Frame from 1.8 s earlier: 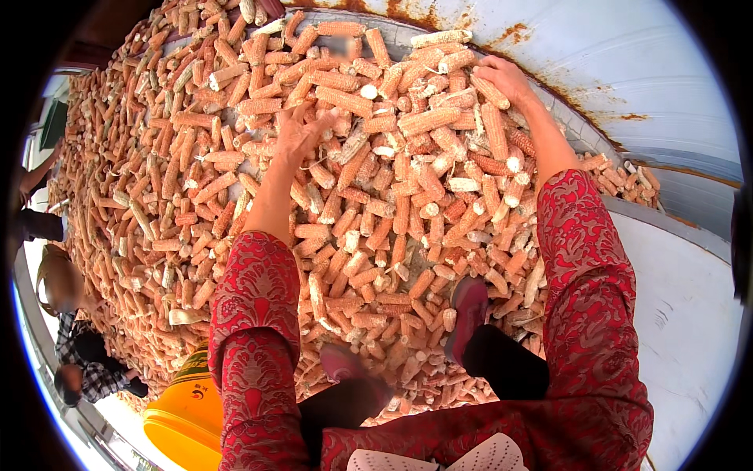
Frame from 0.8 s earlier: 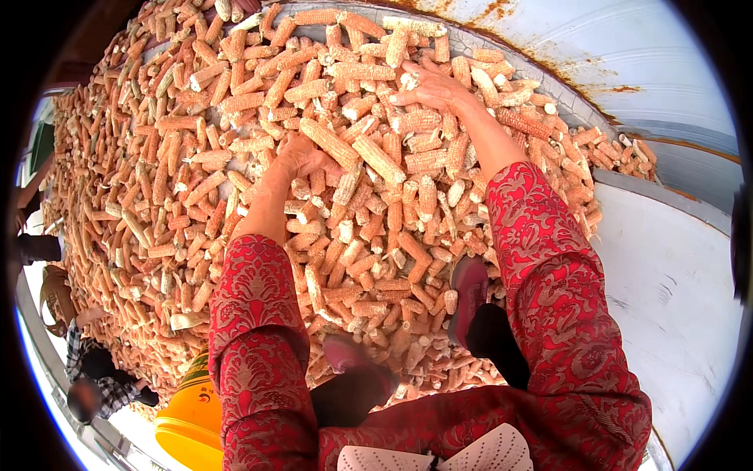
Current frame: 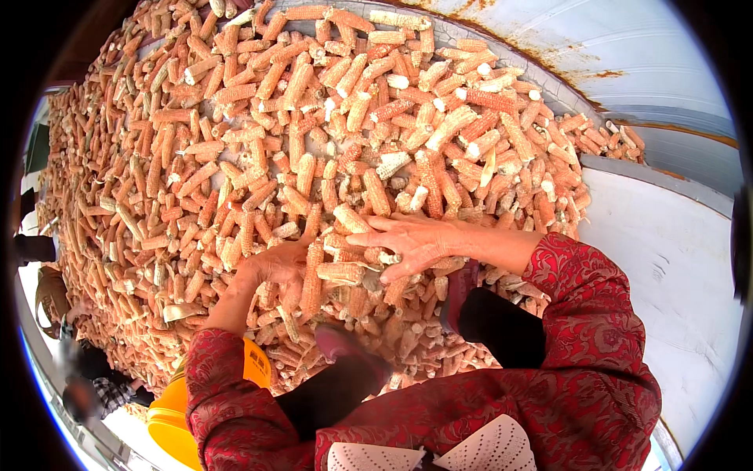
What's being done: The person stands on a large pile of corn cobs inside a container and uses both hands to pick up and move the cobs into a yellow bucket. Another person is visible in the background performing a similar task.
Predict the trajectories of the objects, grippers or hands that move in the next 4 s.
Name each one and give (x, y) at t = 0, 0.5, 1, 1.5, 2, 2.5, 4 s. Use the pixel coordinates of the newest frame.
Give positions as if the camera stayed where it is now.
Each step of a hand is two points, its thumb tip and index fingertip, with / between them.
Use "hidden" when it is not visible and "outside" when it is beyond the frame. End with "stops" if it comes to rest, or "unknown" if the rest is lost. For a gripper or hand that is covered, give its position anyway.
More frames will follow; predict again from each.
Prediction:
pair of pale orange corn cobs: hidden hidden (294, 246) (319, 281) (274, 236) (260, 215) hidden
pair of long corn cobs: hidden hidden hidden (316, 172) (376, 195) (336, 175) hidden
left hand: (305, 294)/(322, 253) (246, 290)/(234, 266) (296, 271)/(301, 235) (314, 307)/(320, 274) (265, 227)/(284, 209) (256, 206)/(261, 182) (136, 275)/(118, 245)
right hand: (389, 280)/(350, 236) (388, 97)/(388, 74) (309, 147)/(310, 136) (315, 178)/(307, 157) (402, 188)/(375, 190) (326, 177)/(326, 146) (470, 81)/(486, 69)

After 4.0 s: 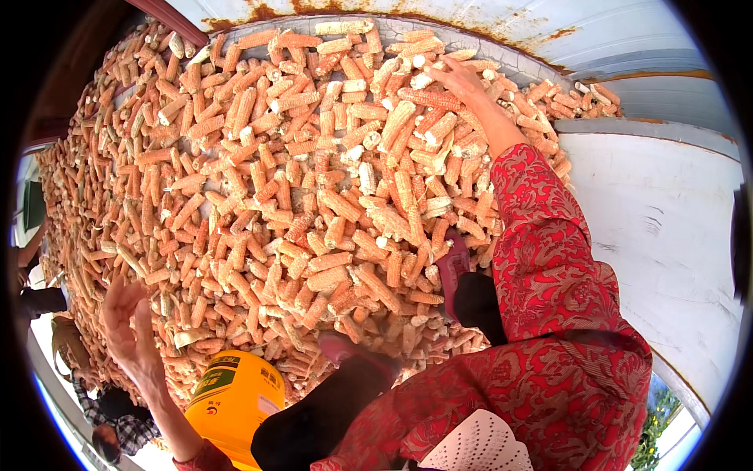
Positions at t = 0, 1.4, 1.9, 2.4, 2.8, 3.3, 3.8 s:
left hand: (138, 300)/(119, 276) (291, 303)/(279, 260) (284, 294)/(280, 269) (280, 291)/(274, 266) (290, 290)/(283, 263) (291, 286)/(286, 260) (293, 282)/(288, 254)
right hand: (427, 72)/(443, 57) (438, 86)/(426, 80) (459, 111)/(447, 105) (439, 84)/(445, 68) (419, 79)/(438, 70) (406, 67)/(416, 66) (376, 75)/(383, 62)

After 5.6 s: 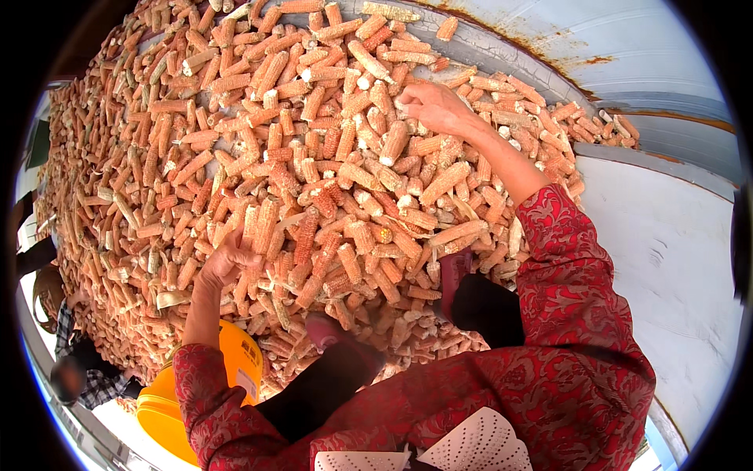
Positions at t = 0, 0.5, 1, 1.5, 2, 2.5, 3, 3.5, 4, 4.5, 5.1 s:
yellow plastic bucket: (200, 389) (200, 389) (200, 389) (200, 389) (200, 389) (200, 389) (200, 389) (200, 389) (218, 430) (201, 437) (195, 436)
handful of orange corn cobs: (259, 227) (77, 362) hidden hidden hidden hidden hidden hidden hidden hidden hidden
small orange corn cob: hidden hidden hidden hidden hidden (226, 195) (87, 371) hidden hidden hidden hidden
left hand: (261, 259)/(257, 219) (97, 397)/(78, 344) (118, 386)/(105, 370) (204, 176)/(201, 155) (212, 154)/(205, 147) (246, 206)/(233, 212) (86, 358)/(89, 368) (215, 467)/outside outside outside/(240, 457) (212, 336)/(200, 341)
right hand: (408, 109)/(407, 110) (411, 141)/(390, 136) (334, 192)/(323, 176) (323, 211)/(316, 183) (321, 206)/(316, 181) (326, 201)/(321, 178) (325, 193)/(319, 172) (324, 197)/(316, 175) (326, 194)/(318, 172) (327, 191)/(321, 170) (331, 187)/(327, 166)

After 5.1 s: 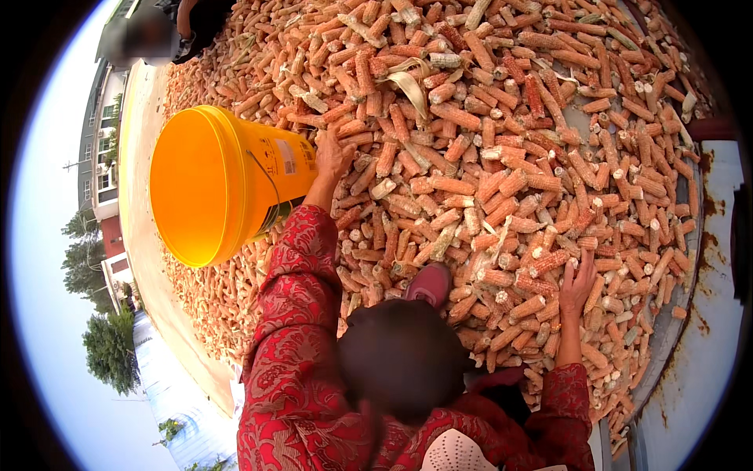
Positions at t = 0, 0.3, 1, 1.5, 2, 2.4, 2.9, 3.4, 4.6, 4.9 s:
handful of short corn cobs: hidden hidden (335, 109) (336, 134) (371, 163) (373, 239) (364, 178) (120, 167) hidden hidden
left hand: (355, 145)/(339, 131) (356, 148)/(335, 136) (342, 125)/(336, 114) (356, 152)/(352, 148) (360, 181)/(360, 158) (361, 248)/(360, 226) (384, 200)/(377, 194) (157, 159)/(125, 160) (389, 158)/(380, 161) (408, 150)/(398, 158)

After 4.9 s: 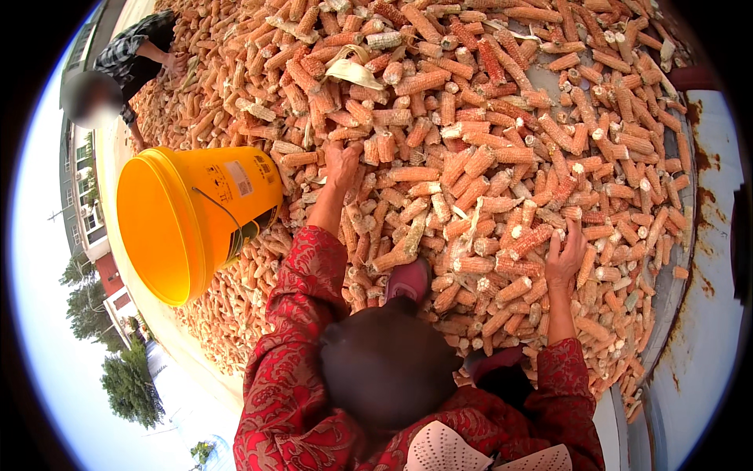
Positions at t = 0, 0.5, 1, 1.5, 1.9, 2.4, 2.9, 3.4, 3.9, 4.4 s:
short pale corn cob: hidden (349, 38) (354, 169) (350, 102) (368, 94) (481, 134) (310, 89) (369, 164) (188, 241) (240, 159)
long red corn cob: hidden hidden hidden hidden hidden hidden (319, 56) (407, 166) (162, 207) hidden
left hand: (362, 142)/(352, 153) (367, 56)/(350, 50) (342, 169)/(345, 156) (356, 105)/(353, 106) (391, 102)/(377, 99) (487, 158)/(478, 138) (337, 98)/(332, 91) (365, 173)/(371, 149) (221, 238)/(216, 194) (230, 164)/(243, 150)

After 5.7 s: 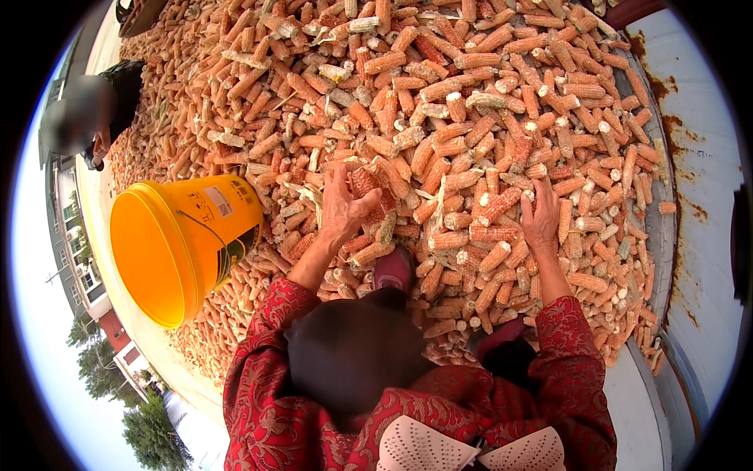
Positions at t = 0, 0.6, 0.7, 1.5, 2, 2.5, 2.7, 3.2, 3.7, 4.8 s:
orange corn cob with white end: hidden hidden hidden (463, 288) (510, 220) (533, 175) (550, 191) hidden hidden hidden
left hand: (374, 191)/(350, 165) (319, 188)/(304, 156) (379, 185)/(377, 154) (405, 233)/(401, 218) (416, 203)/(404, 201) (417, 207)/(404, 202) (415, 206)/(401, 201) (412, 203)/(400, 202) (409, 202)/(400, 195) (500, 264)/(481, 274)
right hand: (527, 195)/(539, 179) (519, 194)/(532, 179) (515, 195)/(528, 181) (483, 312)/(474, 274) (527, 226)/(516, 214) (516, 199)/(515, 194) (537, 208)/(539, 200) (559, 309)/(573, 287) (565, 278)/(575, 257) (498, 265)/(498, 253)

